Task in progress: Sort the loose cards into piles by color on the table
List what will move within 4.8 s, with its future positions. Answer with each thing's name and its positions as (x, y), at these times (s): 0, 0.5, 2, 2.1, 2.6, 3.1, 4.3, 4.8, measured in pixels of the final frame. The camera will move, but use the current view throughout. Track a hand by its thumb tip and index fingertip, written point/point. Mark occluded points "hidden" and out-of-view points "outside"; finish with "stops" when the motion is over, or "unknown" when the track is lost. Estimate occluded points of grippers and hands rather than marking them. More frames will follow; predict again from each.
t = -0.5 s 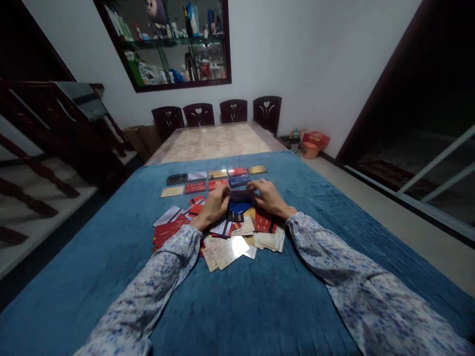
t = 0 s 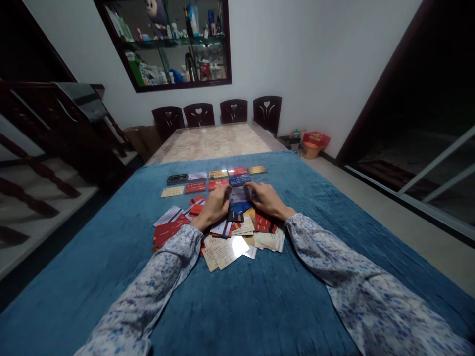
pale lavender card: (239, 194) (238, 194) (227, 194) (224, 193) (207, 186) (197, 178) stops
left hand: (227, 200)/(233, 190) (229, 202)/(233, 187) (220, 204)/(223, 194) (217, 203)/(219, 194) (201, 197)/(204, 188) (193, 190)/(195, 181) (190, 185)/(193, 182) (191, 184)/(194, 181)
right hand: (252, 198)/(243, 187) (248, 200)/(242, 185) (240, 202)/(235, 192) (237, 202)/(233, 193) (220, 196)/(220, 190) (210, 188)/(210, 181) (207, 183)/(206, 178) (206, 183)/(206, 178)

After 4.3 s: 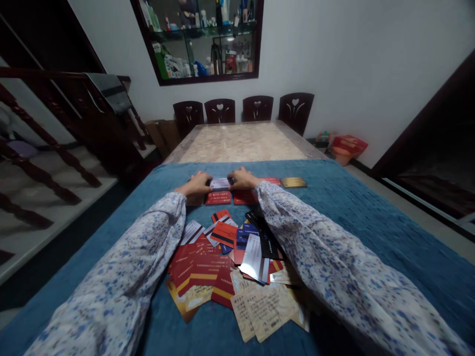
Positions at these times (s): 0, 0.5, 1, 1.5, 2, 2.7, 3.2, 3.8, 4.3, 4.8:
left hand: (210, 189)/(213, 186) (211, 189)/(214, 185) (211, 188)/(216, 181) (215, 185)/(217, 185) (223, 193)/(226, 196) (244, 208)/(247, 212) (262, 224)/(264, 228) (267, 233)/(267, 236) (281, 242)/(267, 236) (281, 241)/(267, 234)
right hand: (229, 190)/(227, 183) (229, 190)/(227, 183) (230, 189)/(228, 180) (241, 184)/(238, 184) (259, 191)/(254, 193) (275, 204)/(273, 207) (285, 219)/(270, 213) (288, 226)/(266, 220) (288, 225)/(264, 217) (281, 224)/(265, 218)

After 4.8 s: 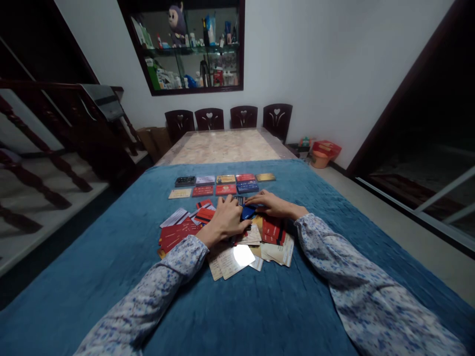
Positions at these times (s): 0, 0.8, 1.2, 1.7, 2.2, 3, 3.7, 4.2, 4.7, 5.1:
blue card: (248, 212) (247, 198) (246, 201) (245, 201) (245, 198) (250, 197) (249, 207) (242, 207) stops
left hand: (251, 221)/(242, 218) (235, 206)/(238, 212) (233, 205)/(236, 209) (231, 203)/(237, 204) (230, 203)/(236, 206) (236, 203)/(239, 204) (237, 205)/(241, 197) (228, 203)/(237, 195) (227, 203)/(232, 195) (228, 205)/(232, 196)
right hand: (254, 211)/(242, 207) (255, 202)/(251, 205) (255, 203)/(253, 206) (255, 206)/(252, 207) (254, 199)/(253, 200) (251, 186)/(249, 186) (243, 199)/(240, 199) (246, 201)/(242, 198) (249, 214)/(244, 197) (251, 213)/(244, 198)

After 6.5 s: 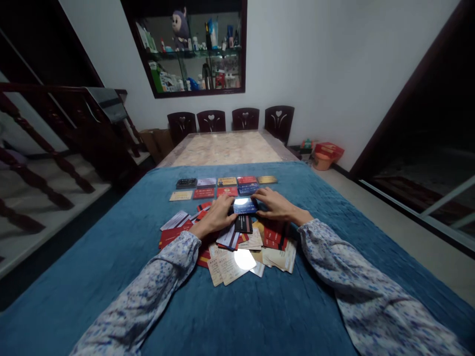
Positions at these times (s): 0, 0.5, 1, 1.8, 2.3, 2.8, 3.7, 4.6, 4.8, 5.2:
blue card: (245, 206) (248, 197) (249, 190) stops
left hand: (236, 214)/(238, 204) (239, 205)/(240, 197) (242, 196)/(242, 190) (241, 194)/(240, 190) (240, 195)/(241, 190) (240, 194)/(242, 190) (239, 194)/(242, 188) (242, 214)/(242, 211) (241, 214)/(243, 215) (238, 215)/(242, 218)
right hand: (257, 213)/(249, 200) (260, 203)/(252, 193) (262, 194)/(253, 186) (258, 194)/(252, 187) (258, 194)/(253, 187) (258, 195)/(252, 187) (258, 193)/(254, 184) (256, 206)/(241, 203) (256, 210)/(238, 205) (256, 210)/(241, 207)

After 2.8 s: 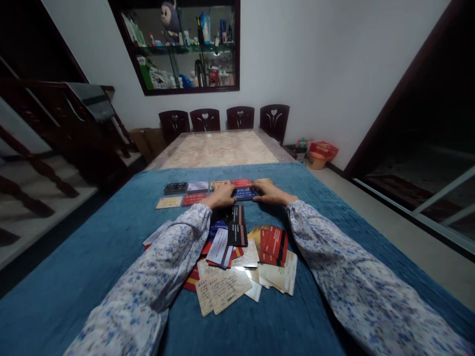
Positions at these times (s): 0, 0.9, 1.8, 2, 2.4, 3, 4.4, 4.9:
black card: (237, 234) (237, 234) (237, 234) (237, 234) (237, 234) (238, 233) (238, 226) (239, 224)
left hand: (234, 199)/(237, 194) (233, 199)/(236, 192) (236, 222)/(236, 219) (236, 223)/(237, 223) (232, 224)/(236, 226) (235, 223)/(239, 224) (242, 236)/(237, 229) (235, 233)/(234, 231)
right hand: (253, 199)/(248, 190) (254, 198)/(249, 187) (251, 213)/(235, 209) (252, 216)/(232, 211) (251, 216)/(235, 213) (252, 218)/(236, 214) (250, 224)/(233, 218) (248, 227)/(239, 220)

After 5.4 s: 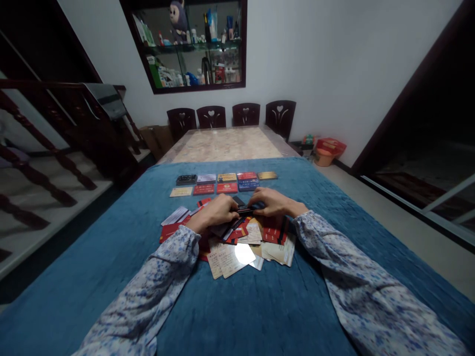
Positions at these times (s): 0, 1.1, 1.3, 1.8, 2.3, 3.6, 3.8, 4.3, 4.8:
black card: (246, 210) (241, 200) (240, 199) (240, 198) (240, 197) (238, 197) (238, 197) (233, 198) (217, 198)
left hand: (236, 215)/(236, 217) (225, 202)/(240, 195) (225, 201)/(238, 192) (225, 203)/(236, 192) (225, 202)/(234, 193) (227, 206)/(232, 190) (226, 206)/(231, 192) (221, 208)/(225, 198) (205, 207)/(212, 196)
right hand: (255, 212)/(248, 210) (252, 198)/(244, 194) (253, 199)/(246, 192) (253, 201)/(246, 192) (253, 207)/(243, 191) (250, 203)/(243, 189) (249, 204)/(243, 192) (244, 207)/(238, 194) (228, 205)/(224, 196)

